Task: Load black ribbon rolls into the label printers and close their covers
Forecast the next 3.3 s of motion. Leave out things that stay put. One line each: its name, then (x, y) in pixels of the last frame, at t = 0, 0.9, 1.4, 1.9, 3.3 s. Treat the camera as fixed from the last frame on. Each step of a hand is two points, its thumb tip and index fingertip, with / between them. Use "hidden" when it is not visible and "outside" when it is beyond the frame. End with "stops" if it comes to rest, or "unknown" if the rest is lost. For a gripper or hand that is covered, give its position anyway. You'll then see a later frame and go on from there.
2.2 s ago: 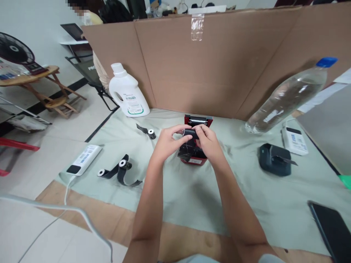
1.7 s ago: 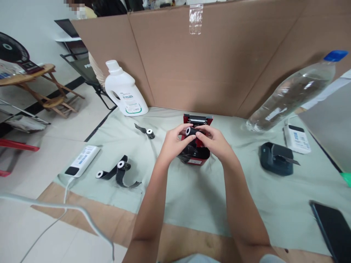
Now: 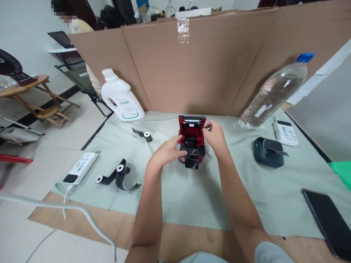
black ribbon roll: (148, 137) (148, 137) (148, 137) (148, 137) (148, 157)
left hand: (186, 153)/(184, 136) (188, 165)/(175, 151) (181, 139)/(178, 134) (166, 137)/(163, 132) (151, 158)/(150, 152)
right hand: (204, 131)/(201, 128) (201, 140)/(200, 129) (201, 143)/(198, 131) (204, 136)/(199, 132) (210, 133)/(206, 134)

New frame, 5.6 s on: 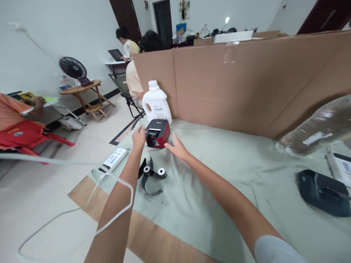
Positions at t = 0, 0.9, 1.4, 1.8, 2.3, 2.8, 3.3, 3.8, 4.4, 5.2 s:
small black label printer: (324, 193) (293, 180) (223, 171) (225, 171) (225, 171) (223, 171) (225, 172) (225, 171) (223, 167) (225, 172)
thin, nearly used-up black ribbon roll: hidden hidden hidden hidden hidden hidden hidden hidden (224, 168) (221, 148)
left hand: (144, 129)/(148, 130) (233, 231)/(239, 211) (220, 208)/(223, 209) (211, 166)/(215, 161) (211, 169)/(216, 165) (209, 169)/(216, 166) (211, 168)/(214, 163) (217, 172)/(215, 162) (217, 172)/(215, 163) (219, 172)/(215, 168)

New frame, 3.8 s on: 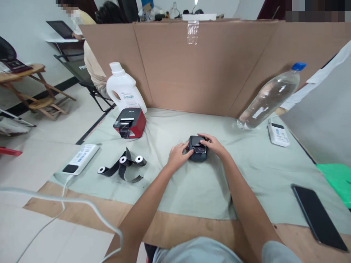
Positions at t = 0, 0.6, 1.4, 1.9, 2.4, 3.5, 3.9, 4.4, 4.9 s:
black ribbon roll: (123, 161) (123, 161) (123, 161) (123, 161) (123, 162) (176, 146) (191, 150) (197, 142) (198, 147)
thin, nearly used-up black ribbon roll: hidden (197, 146) (192, 128) (152, 138) (153, 141) stops
right hand: (201, 141)/(197, 135) (204, 128)/(204, 130) (193, 127)/(195, 125) (150, 139)/(151, 137) (122, 165)/(124, 159) (184, 146)/(176, 140) (195, 154)/(186, 145) (200, 139)/(196, 137) (201, 130)/(204, 123)

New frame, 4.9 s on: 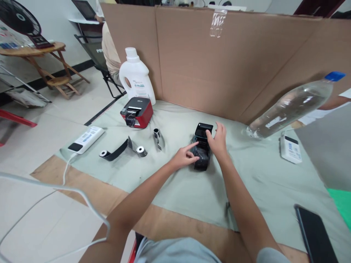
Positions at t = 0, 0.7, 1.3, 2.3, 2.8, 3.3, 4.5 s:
red and black label printer: (137, 113) (137, 113) (137, 113) (137, 113) (138, 111) (137, 104) (195, 140)
small black label printer: (202, 146) (201, 149) (225, 147) (270, 161) stops
left hand: (199, 159)/(198, 142) (192, 158)/(197, 161) (191, 159)/(196, 161) (127, 102)/(129, 98) (126, 109)/(129, 113) unknown
right hand: (208, 131)/(212, 123) (204, 145)/(205, 138) (218, 144)/(229, 137) (187, 140)/(190, 129) (134, 124)/(142, 112) (144, 120)/(152, 104) (194, 155)/(208, 141)

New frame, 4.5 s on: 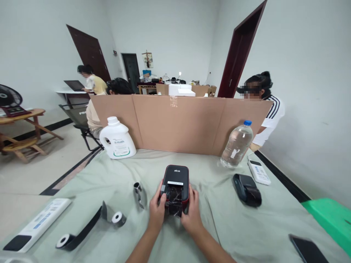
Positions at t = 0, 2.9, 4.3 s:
red and black label printer: (175, 188) (174, 196) (176, 187)
left hand: (164, 192)/(163, 181) (141, 209)/(141, 210) (166, 186)/(161, 186)

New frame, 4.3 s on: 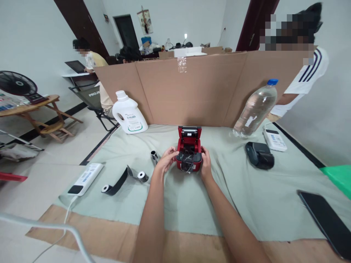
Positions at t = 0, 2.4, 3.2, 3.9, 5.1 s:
black ribbon roll: (106, 189) (106, 189) (106, 189) (106, 189) (174, 198)
right hand: (203, 152)/(201, 146) (203, 152)/(200, 149) (203, 152)/(200, 149) (203, 152)/(200, 149) (176, 205)/(173, 196)

